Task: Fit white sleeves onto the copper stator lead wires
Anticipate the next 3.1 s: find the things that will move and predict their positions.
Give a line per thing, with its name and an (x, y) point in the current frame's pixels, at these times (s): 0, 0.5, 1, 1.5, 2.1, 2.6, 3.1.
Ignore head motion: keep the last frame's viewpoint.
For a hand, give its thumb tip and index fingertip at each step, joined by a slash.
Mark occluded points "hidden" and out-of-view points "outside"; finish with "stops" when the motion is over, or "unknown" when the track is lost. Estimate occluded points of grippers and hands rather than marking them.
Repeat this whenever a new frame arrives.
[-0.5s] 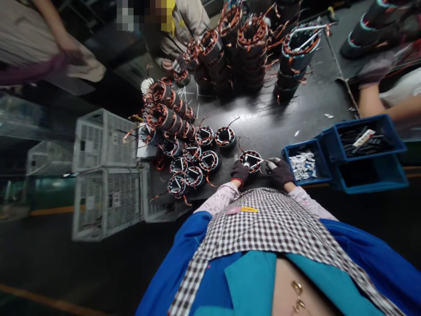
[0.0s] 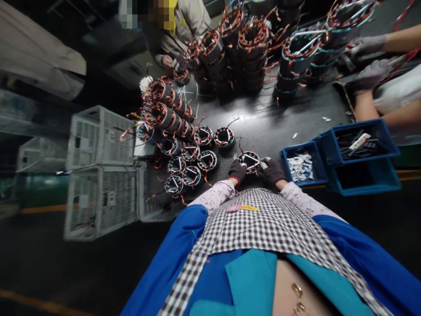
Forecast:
left hand: (244, 165)/(238, 158) (246, 168)/(241, 158) (245, 166)/(241, 158) (243, 165)/(241, 161) (261, 181)/(260, 171) (258, 173)/(262, 170) unknown
right hand: (261, 165)/(260, 166) (249, 161)/(248, 160) (249, 155)/(249, 159) (259, 159)/(259, 160) (270, 157)/(271, 158) (256, 143)/(255, 144) unknown

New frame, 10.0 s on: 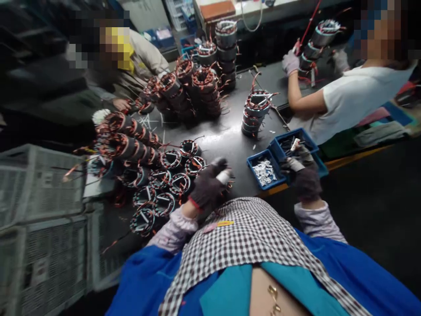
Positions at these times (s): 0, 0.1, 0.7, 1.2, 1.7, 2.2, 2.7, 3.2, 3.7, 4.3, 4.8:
left hand: (228, 171)/(226, 160) (248, 178)/(248, 166) (213, 171)/(211, 170) (217, 173)/(214, 171) (212, 167)/(207, 164) (212, 173)/(204, 166) (208, 179)/(203, 168) (209, 175)/(207, 162) (220, 193)/(220, 187) (212, 189)/(218, 182) (205, 188)/(207, 180)

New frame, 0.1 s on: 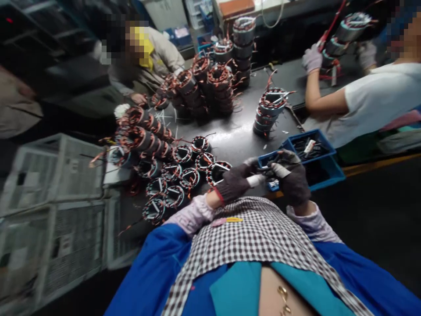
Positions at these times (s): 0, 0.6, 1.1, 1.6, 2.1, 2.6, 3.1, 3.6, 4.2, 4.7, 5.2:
copper-wound stator: (219, 174) (223, 175) (222, 176) (223, 175) (220, 176) (218, 177) (224, 173) (223, 172) (223, 173) (222, 175) (211, 177)
left hand: (257, 176)/(258, 165) (223, 167)/(221, 167) (226, 170)/(223, 168) (222, 164)/(217, 160) (221, 170)/(213, 162) (217, 176)/(212, 164) (218, 171)/(216, 158) (228, 189)/(228, 184) (221, 186)/(227, 179) (213, 184)/(215, 177) (207, 172)/(211, 161)
right hand: (273, 164)/(279, 155) (247, 177)/(245, 176) (236, 177)/(234, 176) (250, 166)/(250, 165) (245, 181)/(243, 180) (236, 182)/(235, 185) (228, 168)/(231, 162) (221, 167)/(222, 165) (223, 166)/(226, 167) (219, 168)/(218, 167) (211, 178)/(209, 178)

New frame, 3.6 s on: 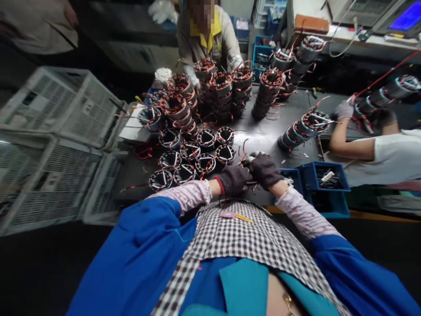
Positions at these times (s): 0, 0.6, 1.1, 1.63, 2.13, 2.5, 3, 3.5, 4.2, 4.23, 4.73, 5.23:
copper-wound stator: (248, 170) (248, 171) (247, 172) (245, 170) (252, 172) (250, 175) (246, 173) (245, 169) (216, 180) stops
left hand: (247, 188)/(248, 183) (242, 181)/(249, 178) (237, 177)/(240, 171) (250, 163)/(250, 154) (252, 179)/(256, 170) (256, 193)/(253, 184) (258, 189)/(257, 187) (254, 189)/(252, 184) (220, 191)/(220, 188) (220, 190)/(221, 187) (246, 190)/(245, 182) (245, 190)/(248, 189)
right hand: (248, 164)/(248, 163) (250, 165)/(251, 166) (247, 165)/(245, 163) (247, 170)/(243, 170) (288, 186)/(287, 183) unknown

